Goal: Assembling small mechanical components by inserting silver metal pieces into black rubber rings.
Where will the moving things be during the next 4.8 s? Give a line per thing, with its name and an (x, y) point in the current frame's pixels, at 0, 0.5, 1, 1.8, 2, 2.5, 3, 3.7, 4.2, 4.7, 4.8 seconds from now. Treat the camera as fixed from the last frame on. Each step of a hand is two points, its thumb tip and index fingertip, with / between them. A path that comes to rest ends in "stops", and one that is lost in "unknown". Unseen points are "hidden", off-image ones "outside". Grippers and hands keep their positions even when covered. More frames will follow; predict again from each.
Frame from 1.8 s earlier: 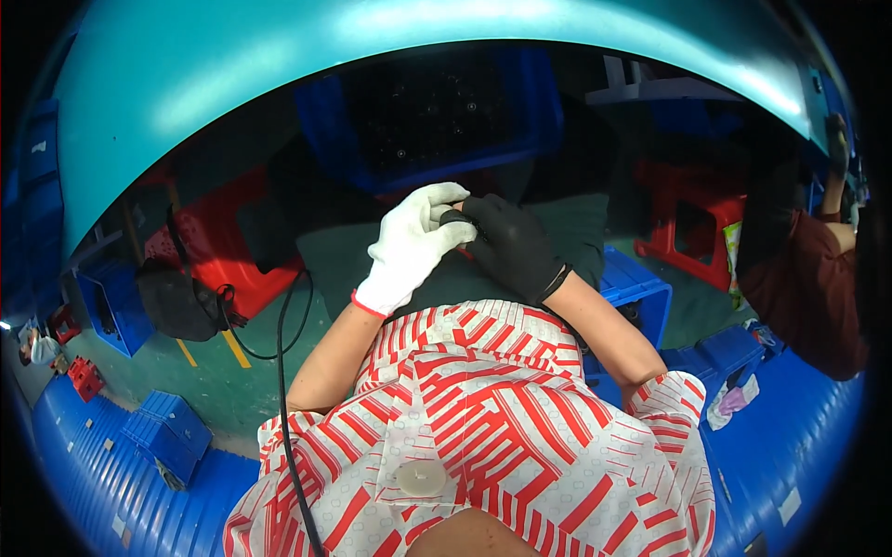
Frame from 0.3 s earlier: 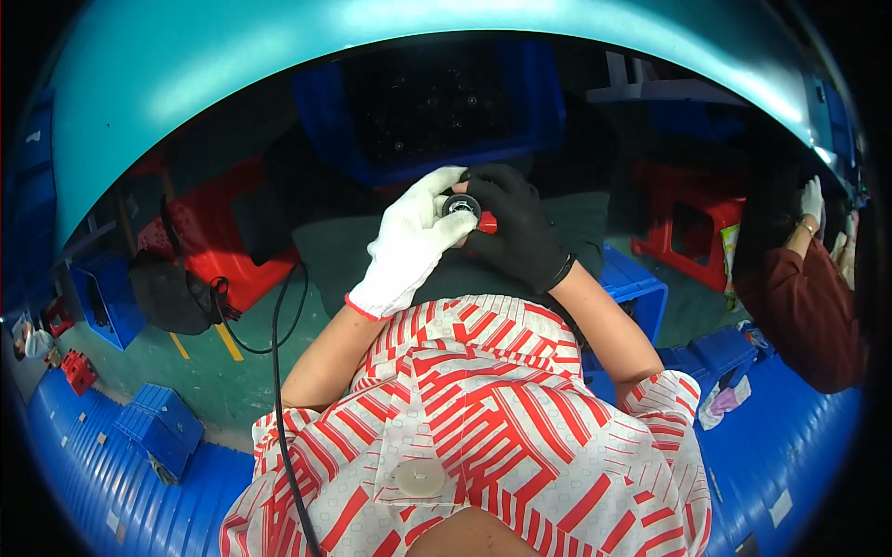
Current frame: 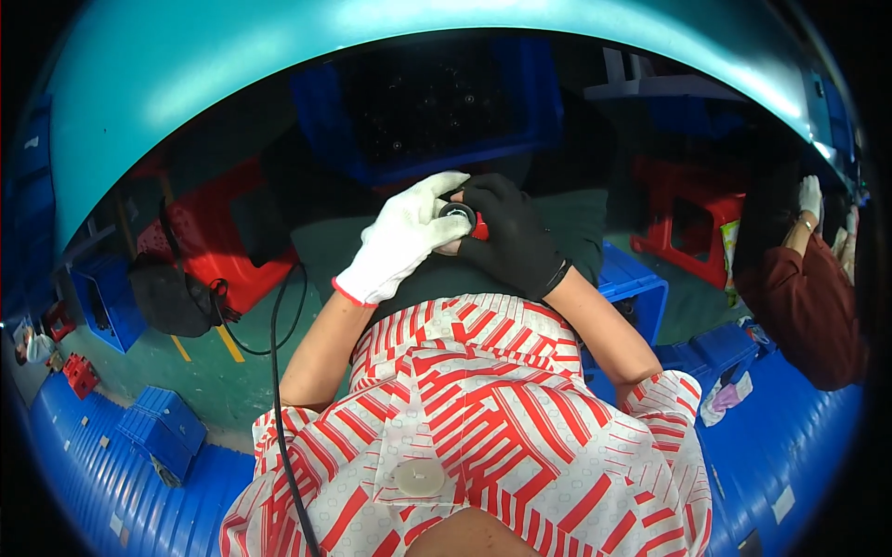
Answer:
black rubber ring with silver hub: (457, 217) (460, 213) (462, 206) (466, 211) (462, 203) (470, 195) (520, 204) (582, 219) stops
left hand: (470, 222)/(463, 179) (468, 214)/(458, 172) (468, 212)/(462, 170) (464, 209)/(459, 172) (453, 203)/(454, 172) (456, 203)/(449, 167) (325, 176)/(339, 148) (402, 142)/(399, 114) (645, 40)/outside (649, 36)/(714, 11) (642, 48)/(703, 9)
right hand: (461, 239)/(458, 195) (459, 235)/(461, 194) (459, 234)/(464, 188) (457, 239)/(453, 184) (461, 237)/(458, 180) (469, 220)/(465, 179) (545, 180)/(548, 151) (620, 275)/(625, 267) (556, 289)/(557, 284) (529, 286)/(525, 284) (531, 286)/(527, 284)

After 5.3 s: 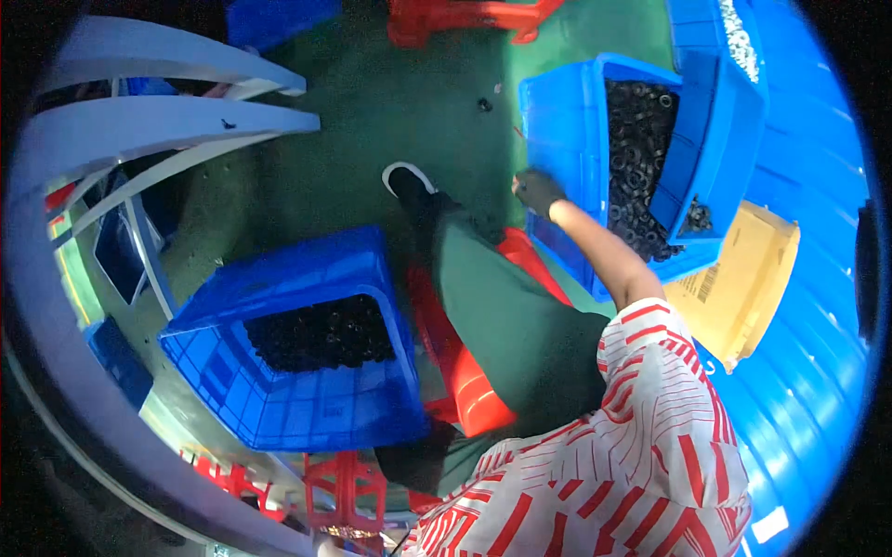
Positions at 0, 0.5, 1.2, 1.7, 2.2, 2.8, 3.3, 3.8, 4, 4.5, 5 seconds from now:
black rubber ring with silver hub: (485, 104) (485, 104) (487, 132) (475, 504) (456, 485) (451, 457) (445, 467) (445, 482) (450, 478) hidden hidden
left hand: (314, 476)/(242, 484) (297, 409)/(228, 422) (265, 495)/(200, 512) (422, 535)/(348, 507) (451, 486)/(434, 438) (435, 464)/(436, 435) (452, 472)/(413, 454) (463, 475)/(411, 497) (467, 471)/(417, 493) (420, 446)/(386, 464) (434, 439)/(401, 439)
right hand: (520, 192)/(523, 186) (479, 135)/(476, 109) (484, 159)/(484, 139) (479, 482)/(449, 491) (483, 464)/(452, 471) (473, 449)/(438, 446) (461, 457)/(422, 467) (463, 463)/(431, 482) (467, 457)/(436, 479) (442, 470)/(410, 474) (144, 453)/(122, 439)

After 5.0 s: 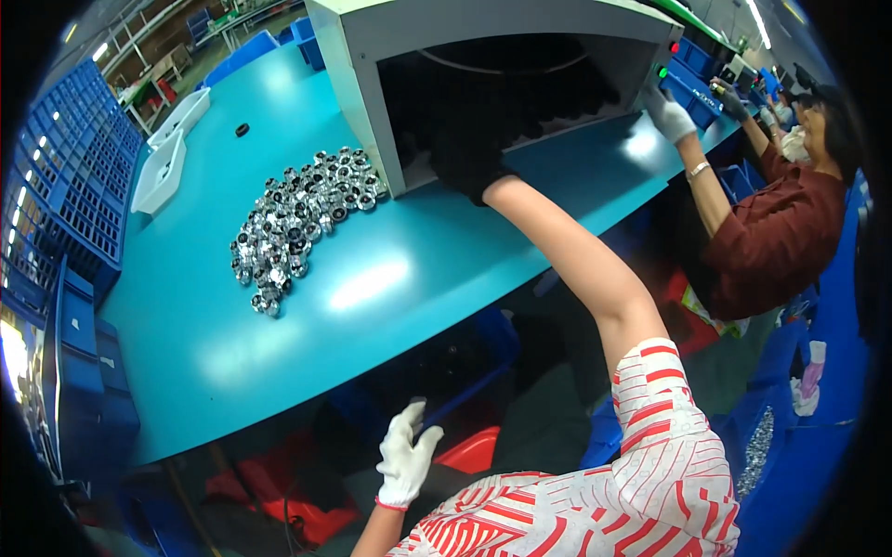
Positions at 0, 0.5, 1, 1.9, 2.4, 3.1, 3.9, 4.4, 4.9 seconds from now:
black rubber ring: hidden (456, 261) (435, 437) (418, 449) (417, 448) (408, 439) (399, 436) (374, 436) (386, 442)
left hand: (440, 430)/(421, 404) (443, 430)/(436, 405) (420, 445)/(421, 423) (423, 466)/(396, 423) (425, 467)/(394, 423) (403, 452)/(396, 423) (391, 448)/(389, 421) (367, 446)/(367, 421) (381, 452)/(372, 425)
right hand: (429, 153)/(432, 136) (460, 263)/(462, 241) (445, 425)/(432, 419) (440, 452)/(423, 437) (441, 449)/(421, 437) (433, 444)/(412, 437) (333, 338)/(321, 330) (321, 296)/(322, 286) (353, 307)/(343, 289)

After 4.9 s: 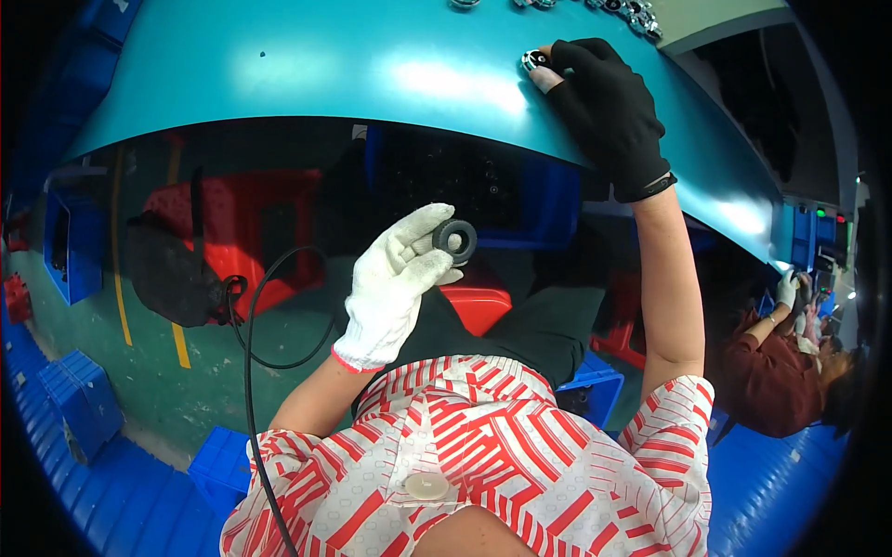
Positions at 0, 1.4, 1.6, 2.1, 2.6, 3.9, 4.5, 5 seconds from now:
black rubber ring: (454, 241) (464, 284) (470, 288) (477, 286) (473, 278) (465, 274) (463, 290) (471, 281)
silver metal hub: (535, 61) hidden hidden (480, 286) (474, 281) (465, 274) (468, 278) (471, 281)
left hand: (447, 251)/(443, 210) (480, 298)/(474, 259) (478, 299)/(472, 265) (487, 311)/(474, 256) (466, 288)/(460, 255) (471, 281)/(463, 240) (475, 299)/(472, 243) (482, 287)/(471, 242)
right hand: (551, 73)/(553, 50) (482, 297)/(482, 272) (482, 298)/(482, 275) (492, 303)/(493, 282) (484, 299)/(486, 263) (470, 299)/(475, 253) (469, 308)/(470, 276) (469, 300)/(480, 261)

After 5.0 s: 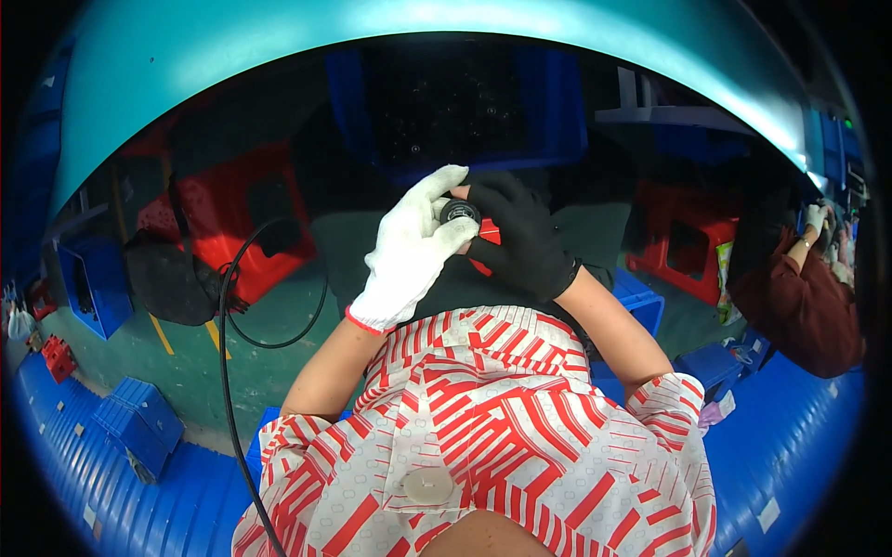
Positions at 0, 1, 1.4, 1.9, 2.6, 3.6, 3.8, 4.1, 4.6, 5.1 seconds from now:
left hand: (473, 221)/(455, 171) (469, 216)/(460, 172) (459, 212)/(454, 172) (455, 212)/(449, 173) (462, 206)/(457, 167) (456, 222)/(448, 171) (453, 217)/(454, 174) (450, 220)/(448, 176) (443, 207)/(453, 176) (435, 188)/(437, 165)
right hand: (463, 238)/(464, 190) (457, 241)/(459, 198) (465, 242)/(461, 187) (453, 240)/(458, 191) (472, 235)/(468, 179) (476, 213)/(463, 196) (474, 228)/(470, 191) (472, 236)/(470, 186) (470, 229)/(474, 183) (695, 36)/(710, 14)

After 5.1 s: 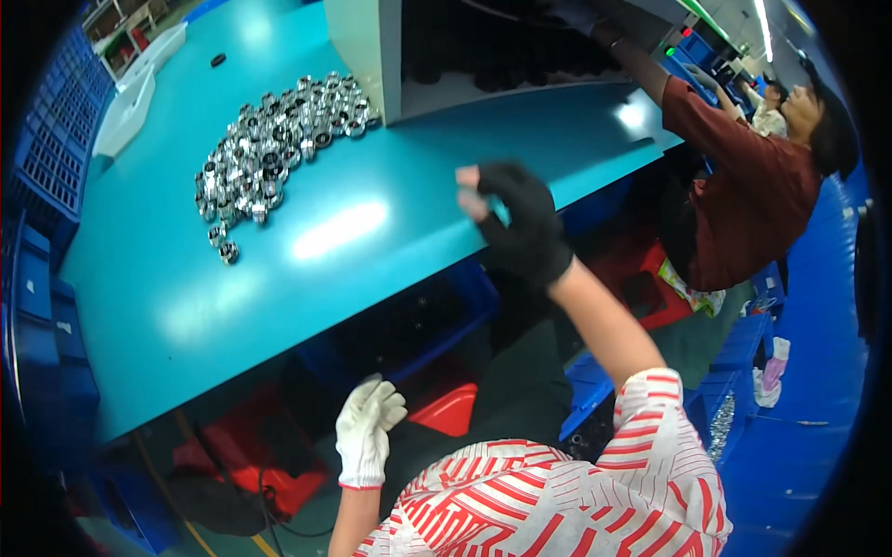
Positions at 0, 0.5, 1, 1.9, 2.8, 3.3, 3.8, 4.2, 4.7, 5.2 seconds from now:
black rubber ring: hidden hidden (426, 318) (377, 397) (338, 405) (386, 401) (398, 409) (399, 404) stops
silver metal hub: hidden hidden hidden hidden (313, 357) (387, 405) (401, 411) (400, 406) stops
left hand: (376, 398)/(377, 379) (386, 389)/(385, 375) (393, 381)/(395, 355) (400, 412)/(377, 377) (334, 420)/(331, 374) (401, 410)/(380, 370) (410, 415)/(384, 386) (409, 409)/(390, 386) (409, 404)/(394, 385) (401, 404)/(389, 388)
right hand: (461, 204)/(458, 179) (381, 69)/(382, 59) (442, 337)/(430, 278) (402, 417)/(363, 399) (329, 367)/(307, 343) (409, 411)/(382, 397) (417, 408)/(397, 393) (414, 403)/(398, 392) (420, 403)/(404, 383) (410, 407)/(399, 389)

